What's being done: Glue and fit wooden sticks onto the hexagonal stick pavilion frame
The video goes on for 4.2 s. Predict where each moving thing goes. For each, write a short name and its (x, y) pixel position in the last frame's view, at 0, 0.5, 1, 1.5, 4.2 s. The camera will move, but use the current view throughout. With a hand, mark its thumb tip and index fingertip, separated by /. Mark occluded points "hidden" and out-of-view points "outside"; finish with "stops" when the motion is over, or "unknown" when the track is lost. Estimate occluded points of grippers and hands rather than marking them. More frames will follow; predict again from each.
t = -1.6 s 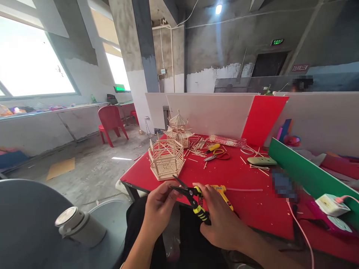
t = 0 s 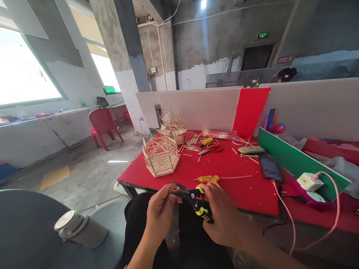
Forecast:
black and yellow cutting pliers: (196, 199) (193, 202) (191, 205) (211, 165) (219, 162)
yellow hot glue gun: (211, 180) (211, 180) (211, 180) (211, 180) (206, 173)
left hand: (176, 191)/(180, 193) (174, 192)/(178, 201) (173, 196)/(175, 208) (171, 194)/(173, 189) (162, 144)/(162, 145)
right hand: (209, 215)/(200, 187) (205, 223)/(194, 190) (205, 225)/(196, 208) (215, 176)/(215, 166) (207, 181)/(207, 178)

